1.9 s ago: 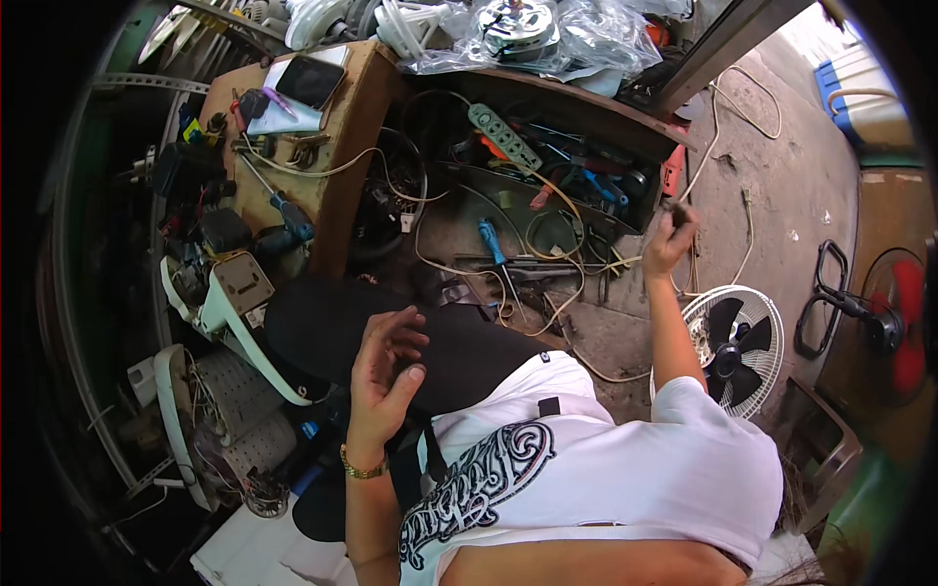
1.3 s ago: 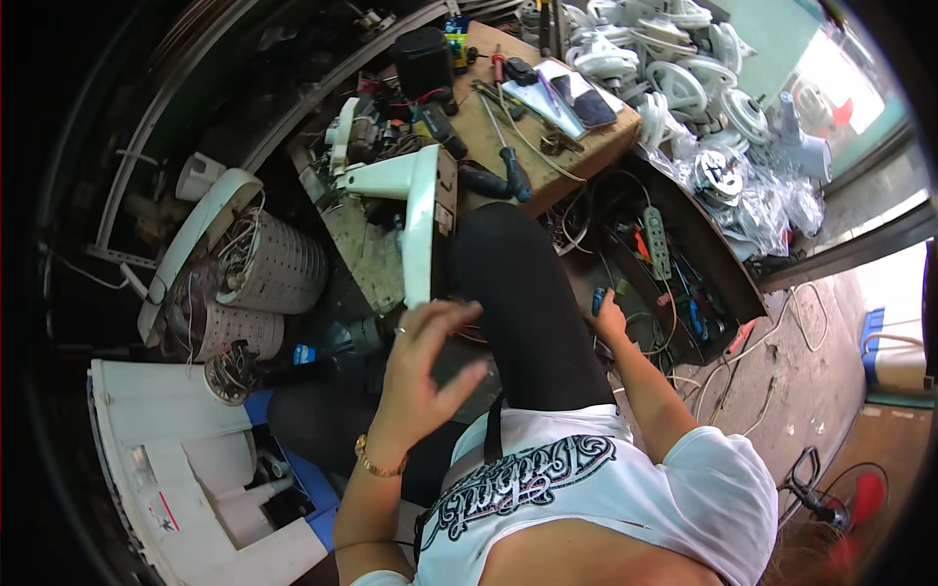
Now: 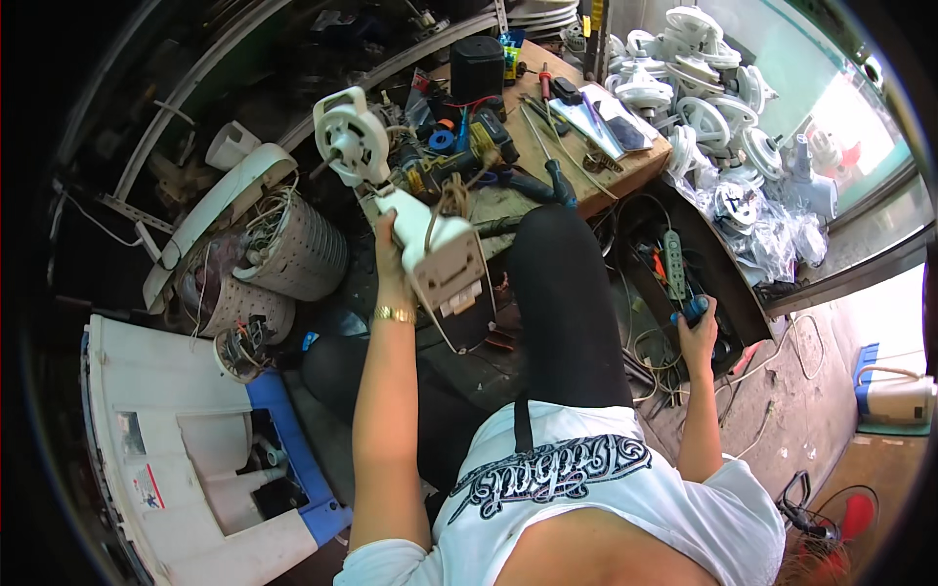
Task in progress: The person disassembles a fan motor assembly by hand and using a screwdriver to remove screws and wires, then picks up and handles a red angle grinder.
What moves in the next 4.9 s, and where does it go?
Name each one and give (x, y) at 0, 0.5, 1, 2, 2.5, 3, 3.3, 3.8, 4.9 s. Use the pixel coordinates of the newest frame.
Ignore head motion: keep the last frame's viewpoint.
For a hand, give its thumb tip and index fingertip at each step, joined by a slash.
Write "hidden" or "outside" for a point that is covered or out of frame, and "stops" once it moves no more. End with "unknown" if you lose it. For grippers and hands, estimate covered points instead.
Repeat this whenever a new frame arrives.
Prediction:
white fan motor assembly with cord: (403, 212) (445, 313) (476, 335) (446, 311) (446, 311) (446, 308) (454, 308) (456, 310) (462, 311)
bright blue-handled screwdriver: (690, 311) (661, 310) (647, 298) hidden hidden hidden hidden hidden hidden
long screwdriver with black and teal handle: (553, 167) (553, 167) (553, 167) (553, 167) (586, 153) (429, 157) (388, 187) (355, 229) (325, 242)
gray metal gearbox cover: hidden (463, 304) (484, 344) (433, 311) stops
left hand: (388, 213)/(415, 209) (441, 344)/(460, 318) (466, 341)/(464, 321) (385, 324)/(373, 306) (381, 322)/(373, 304) (382, 290)/(380, 273) (408, 302)/(408, 289) (408, 307)/(408, 297) (407, 253)/(407, 234)
right hand: (683, 315)/(701, 299) (658, 307)/(676, 289) (651, 293)/(669, 273) (560, 197)/(575, 173) (582, 164)/(592, 141) (400, 17)/(349, 35) (329, 67)/(297, 87) (245, 172)/(269, 106) (206, 200)/(237, 141)

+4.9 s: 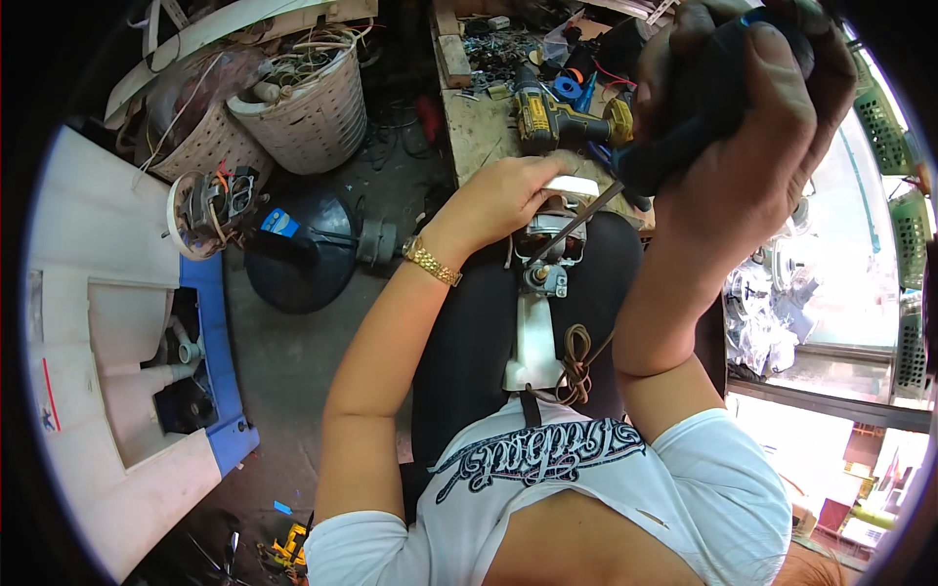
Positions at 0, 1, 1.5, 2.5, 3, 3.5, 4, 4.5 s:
long screwdriver with black and teal handle: (639, 170) (612, 150) (641, 178) (625, 149) (613, 155) (612, 146) (615, 129) (765, 197)
left hand: (553, 197)/(564, 177) (518, 225)/(531, 195) (531, 212)/(541, 184) (558, 231)/(575, 226) (561, 237)/(546, 233) (542, 242)/(567, 217) (563, 245)/(553, 234) (529, 266)/(531, 254)

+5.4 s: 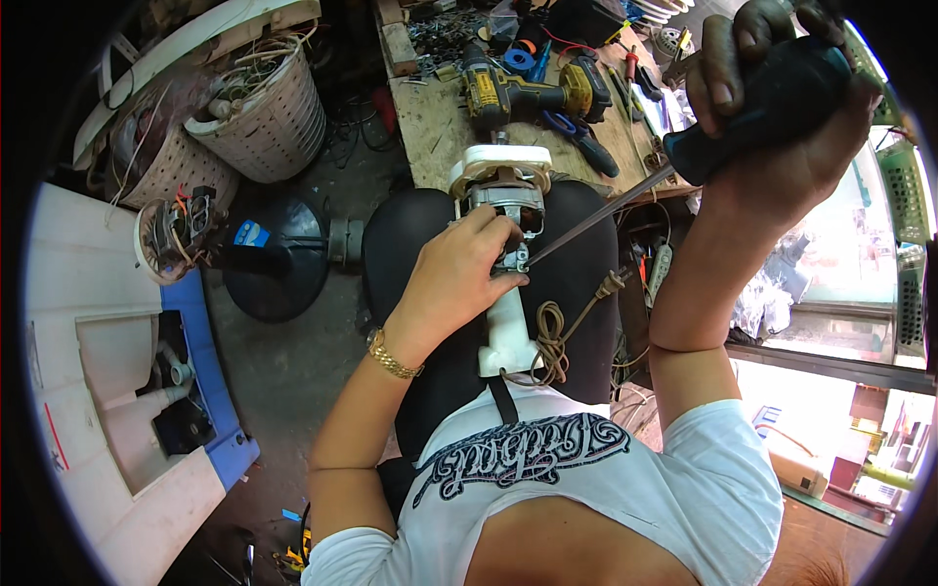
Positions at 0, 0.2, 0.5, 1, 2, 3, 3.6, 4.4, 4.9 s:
long screwdriver with black and teal handle: (689, 155) (683, 156) (661, 164) (670, 223) (656, 186) (619, 154) (633, 167) (659, 194) (650, 204)
left hand: (517, 283)/(513, 242) (518, 282)/(510, 244) (521, 280)/(512, 246) (522, 284)/(513, 251) (516, 282)/(517, 250) (536, 265)/(535, 242) (518, 280)/(520, 259) (518, 278)/(517, 262) (521, 272)/(519, 258)

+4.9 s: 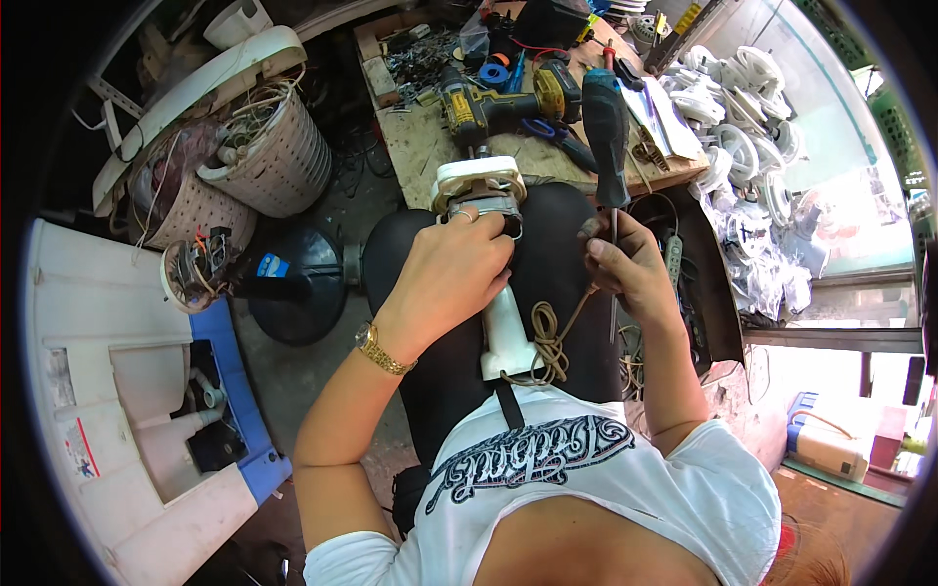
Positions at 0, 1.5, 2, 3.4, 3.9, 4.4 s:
long screwdriver with black and teal handle: (613, 190) (619, 107) (574, 111) hidden hidden hidden
gray metal gearbox cover: hidden (573, 159) (518, 151) stops
small round gear: hidden (480, 261) (480, 261) (479, 259) (504, 194) (567, 162)
small flat metal clip: hidden (440, 224) (449, 208) (433, 151) (423, 157) (423, 157)
left hand: (499, 275)/(495, 261) (432, 202)/(448, 195) (436, 206)/(448, 190) (435, 152)/(439, 150) (400, 163)/(401, 158) (477, 314)/(482, 298)
right hand: (588, 244)/(581, 237) (584, 153)/(589, 139) (571, 142)/(571, 138) (503, 258)/(501, 255) (529, 205)/(521, 194) (569, 167)/(568, 151)

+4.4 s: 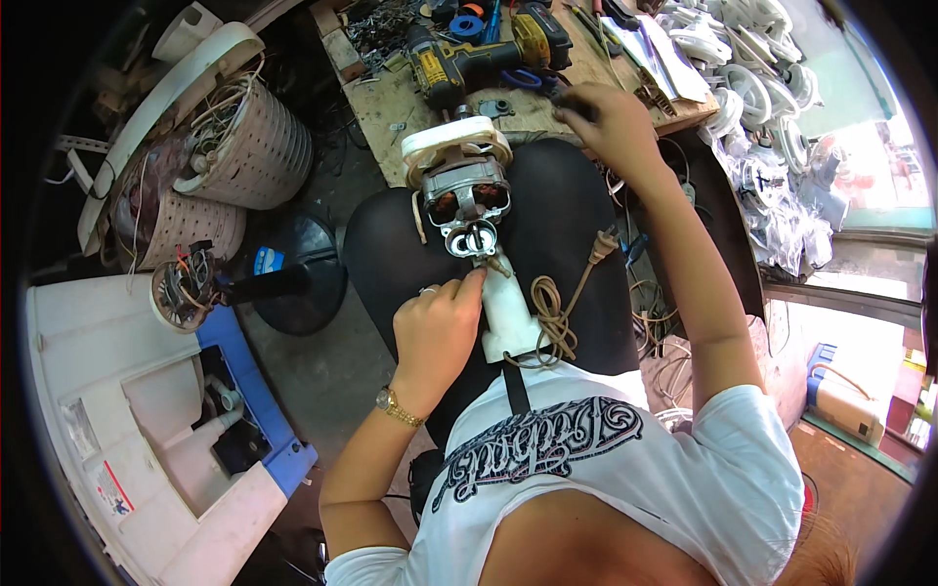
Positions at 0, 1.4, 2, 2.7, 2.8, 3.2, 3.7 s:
left hand: (472, 297)/(475, 279) (474, 304)/(467, 294) (427, 263)/(434, 256) (464, 286)/(475, 287) (464, 286)/(476, 287) (467, 285)/(479, 288) (467, 286)/(484, 294)
right hand: (562, 119)/(559, 102) (629, 227)/(623, 219) (534, 279)/(527, 272) (523, 278)/(525, 272) (524, 280)/(527, 273) (519, 278)/(522, 273) (525, 284)/(526, 278)

